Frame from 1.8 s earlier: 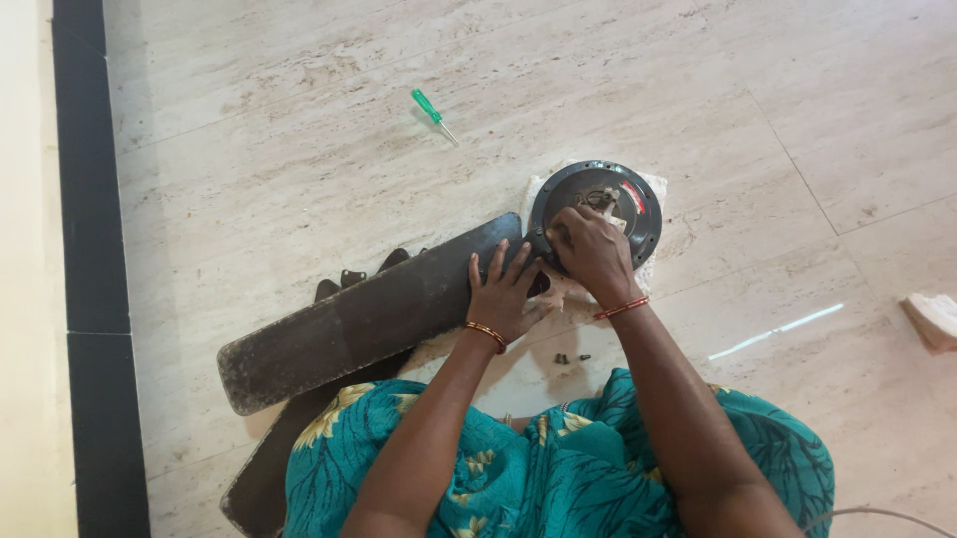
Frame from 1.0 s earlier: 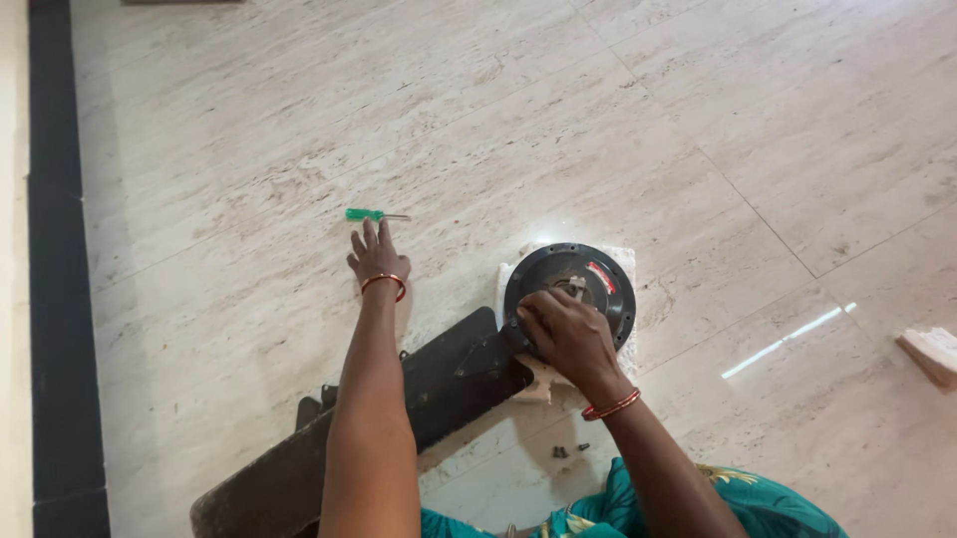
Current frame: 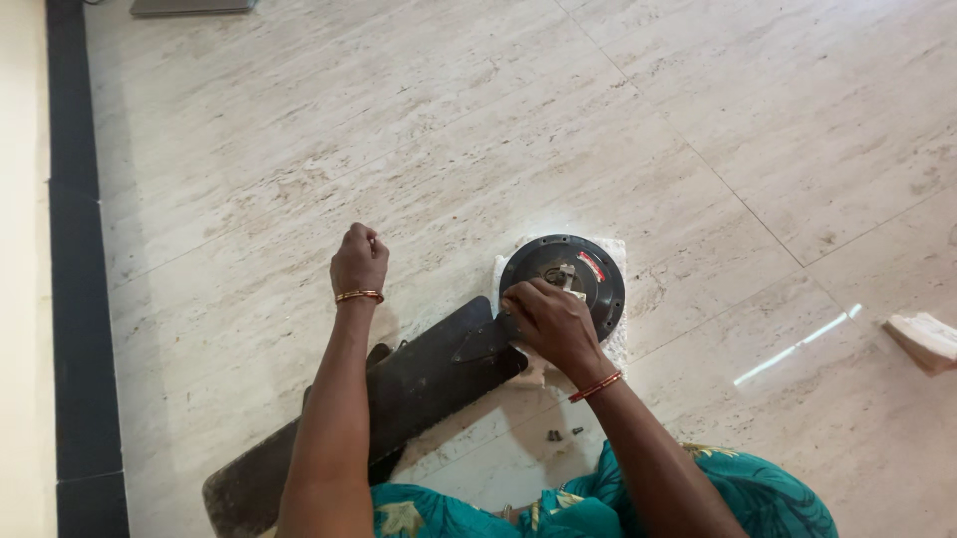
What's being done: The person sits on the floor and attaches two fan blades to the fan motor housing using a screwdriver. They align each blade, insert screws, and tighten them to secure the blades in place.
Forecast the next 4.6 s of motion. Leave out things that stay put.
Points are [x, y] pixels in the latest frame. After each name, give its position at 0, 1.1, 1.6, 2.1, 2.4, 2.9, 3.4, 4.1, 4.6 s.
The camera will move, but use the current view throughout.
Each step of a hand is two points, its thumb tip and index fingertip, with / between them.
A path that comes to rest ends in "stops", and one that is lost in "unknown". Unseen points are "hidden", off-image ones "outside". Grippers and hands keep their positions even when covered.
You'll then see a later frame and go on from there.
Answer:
green-handled screwdriver: hidden [613, 309] [531, 331] [522, 324] [524, 323] [516, 326] [515, 327] [511, 335] [519, 312]
dark fan blade: [371, 415] [371, 402] [366, 398] stops
left hand: [375, 240]/[368, 234] [519, 373]/[496, 332] [517, 383]/[495, 346] stops
right hand: [504, 303]/[511, 298] [618, 285]/[627, 265] [543, 304]/[540, 284] [541, 300]/[531, 282] [542, 299]/[526, 282] [538, 306]/[519, 291] [544, 307]/[520, 294] [523, 323]/[517, 302] [536, 294]/[534, 279]

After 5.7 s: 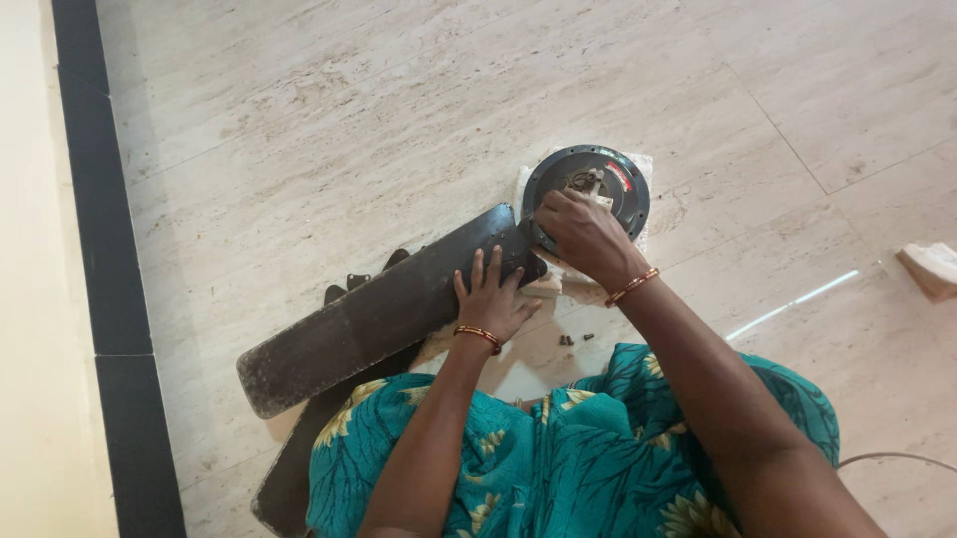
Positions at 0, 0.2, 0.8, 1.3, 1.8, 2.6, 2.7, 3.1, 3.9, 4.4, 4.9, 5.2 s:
green-handled screwdriver: [538, 220] [527, 224] [528, 209] hidden hidden hidden hidden [670, 241] [650, 249] [647, 253] [624, 265] [636, 251]
dark fan blade: [389, 311] [389, 313] [390, 318] [394, 315] [399, 312] [396, 289] stops
left hand: [541, 305]/[520, 271] [539, 306]/[520, 272] [537, 306]/[518, 271] [534, 299]/[515, 268] [537, 300]/[517, 267] [525, 326]/[509, 285] [526, 334]/[510, 297] [534, 356]/[514, 336] [551, 368]/[553, 355] [557, 376]/[558, 353] [576, 379]/[579, 351] [609, 343]/[621, 335]
right hand: [544, 236]/[546, 225] [534, 209]/[533, 211] [537, 202]/[541, 198] [521, 213]/[526, 214] [525, 205]/[528, 198] [529, 223]/[540, 223] [548, 241]/[568, 237] [672, 242]/[669, 241] [647, 255]/[654, 244] [646, 262]/[656, 239] [622, 267]/[643, 247] [635, 259]/[645, 246]

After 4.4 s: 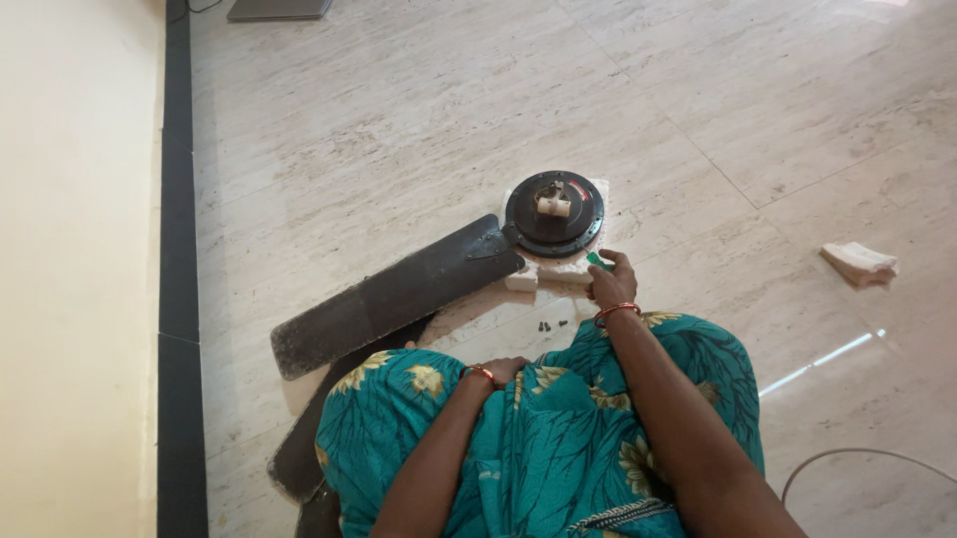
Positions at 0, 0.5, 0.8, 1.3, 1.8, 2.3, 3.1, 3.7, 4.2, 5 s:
green-handled screwdriver: [594, 259] [569, 258] [574, 243] [579, 255] [558, 214] [531, 213] [516, 219] stops
left hand: [530, 378]/[533, 362] [544, 378]/[550, 358] [573, 346]/[585, 341] [593, 340]/[591, 340] [436, 303]/[424, 290] [458, 317]/[435, 250] stops
right hand: [592, 264]/[601, 249] [567, 260]/[582, 244] [572, 247]/[582, 241] [581, 258]/[585, 249] [564, 226]/[573, 211] [538, 214]/[534, 207] [528, 222]/[519, 216] [532, 223]/[519, 217] [518, 222]/[519, 223] [523, 212]/[518, 215]

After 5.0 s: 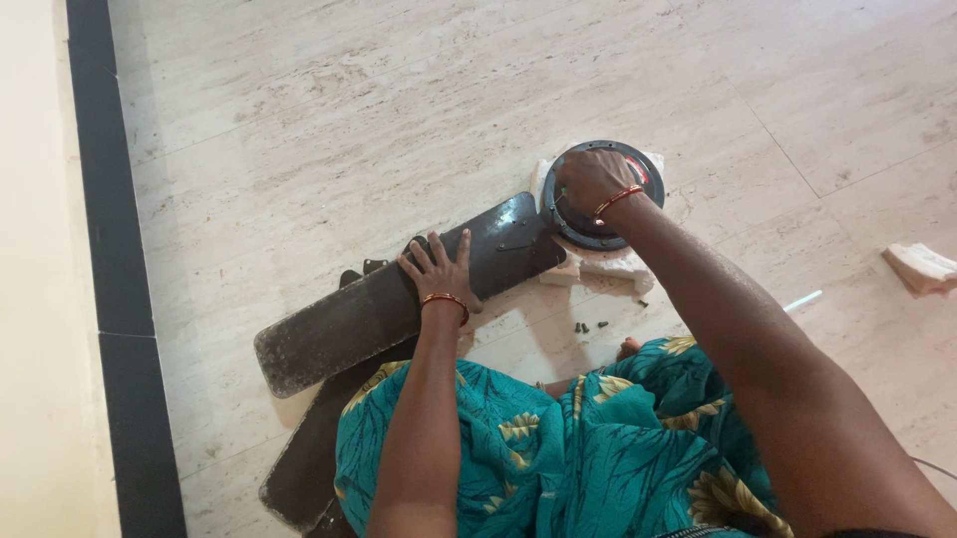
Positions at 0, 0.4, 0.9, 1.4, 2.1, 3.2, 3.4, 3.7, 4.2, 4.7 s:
green-handled screwdriver: [558, 199] [557, 197] [556, 199] hidden hidden hidden hidden [658, 227] [670, 219] [649, 226]
left hand: [480, 313]/[463, 230] [482, 312]/[464, 230] [481, 312]/[465, 229] [485, 311]/[466, 230] [483, 311]/[468, 229] [481, 303]/[468, 229] [479, 302]/[466, 231] [494, 295]/[491, 239] [580, 319]/[537, 281] [602, 307]/[551, 269]
right hand: [574, 188]/[565, 189] [573, 186]/[563, 191] [572, 190]/[569, 192] [562, 193]/[562, 198] [569, 188]/[569, 190] [560, 214]/[562, 212] [565, 236]/[573, 227] [640, 234]/[659, 223] [658, 209]/[663, 221] [640, 220]/[644, 234]

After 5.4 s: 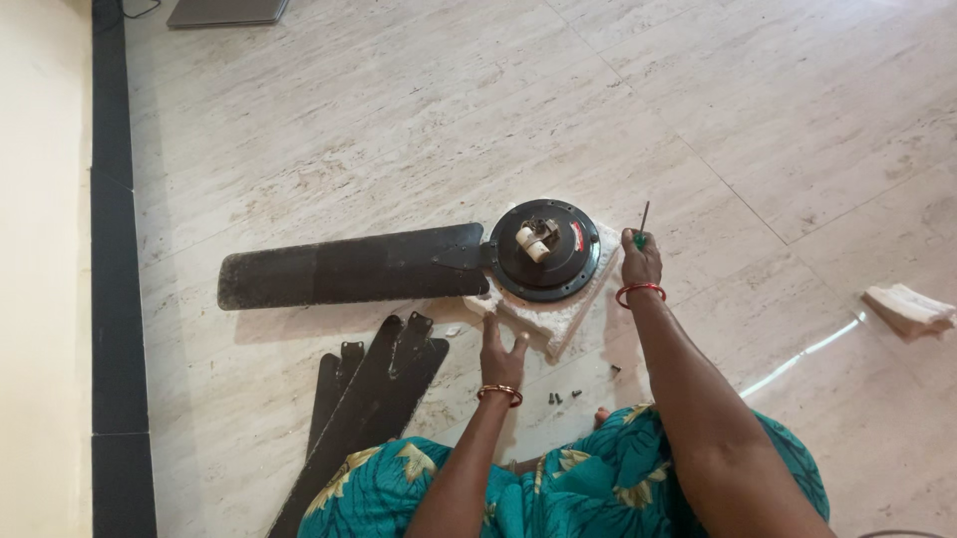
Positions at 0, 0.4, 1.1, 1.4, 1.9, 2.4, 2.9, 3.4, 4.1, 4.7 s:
green-handled screwdriver: [640, 236] [621, 232] [629, 285] [616, 253] [603, 242] [645, 266] [633, 334] [616, 353] [610, 358] [637, 329]
round black fan motor housing: [544, 250] [544, 248] [541, 266] [539, 276] [543, 280] [558, 285] [554, 269] stops
dark fan blade: [356, 267] [357, 260] [415, 176] [414, 185] [436, 167] [494, 151] [499, 162] stops
dark fan blade: [356, 429] [356, 429] [356, 429] [356, 429] [356, 429] [356, 429] [356, 429] [353, 447] [371, 437] [351, 371]
white foam support block: [544, 275] [542, 272] [537, 286] [537, 291] [538, 291] [555, 306] [557, 327] stops
left hand: [526, 335]/[490, 311] [528, 334]/[496, 305] [504, 317]/[471, 303] [517, 327]/[472, 313] [514, 338]/[471, 303] [519, 339]/[489, 297] [459, 368]/[432, 326] [336, 527]/[297, 498] [311, 537]/outside [258, 402]/[241, 448]
right hand: [626, 228]/[629, 234] [608, 230]/[613, 225] [609, 284]/[620, 296] [601, 252]/[602, 248] [591, 241]/[584, 240] [629, 260]/[636, 265] [616, 337]/[620, 340] [602, 361]/[609, 365] [598, 367]/[607, 369] [619, 325]/[613, 313]

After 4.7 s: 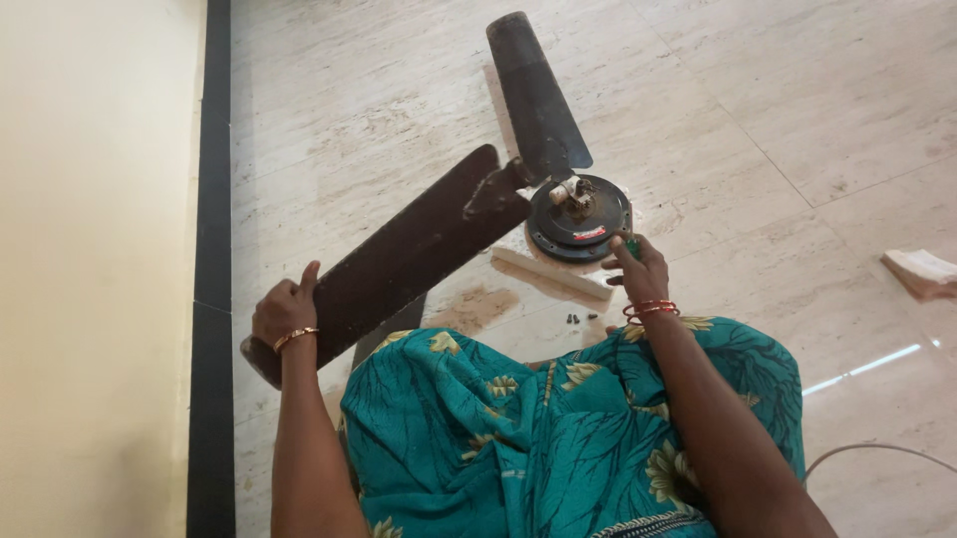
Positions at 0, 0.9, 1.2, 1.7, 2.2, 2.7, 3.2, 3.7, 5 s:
green-handled screwdriver: [631, 244] [672, 229] [779, 232] [756, 213] [707, 222] [652, 231] [602, 252] [562, 280] [547, 344]
round black fan motor housing: [579, 218] [579, 218] [579, 218] [567, 211] [579, 189] stops
dark fan blade: [537, 97] [537, 97] [537, 97] [541, 69] [575, 85] [580, 73] stops
dark fan blade: [392, 266] [505, 231] [633, 132] [608, 143] [540, 211] [498, 238] [455, 296] [411, 283] [423, 287]
white foam support block: [568, 245] [568, 245] [568, 245] [560, 219] [570, 242] [574, 196] stops
left hand: [320, 267]/[302, 305] [559, 282]/[549, 291] [530, 272]/[516, 264] [519, 241]/[509, 237] [529, 250]/[534, 252] [520, 227]/[504, 210] [483, 252]/[456, 277] [437, 226]/[413, 254] [449, 232]/[423, 263]
right hand: [615, 237]/[613, 232] [652, 216]/[653, 218] [765, 211]/[767, 213] [743, 191]/[746, 188] [689, 207]/[693, 205] [632, 223]/[633, 221] [586, 246]/[584, 248] [553, 288]/[557, 291] [558, 348]/[558, 337]

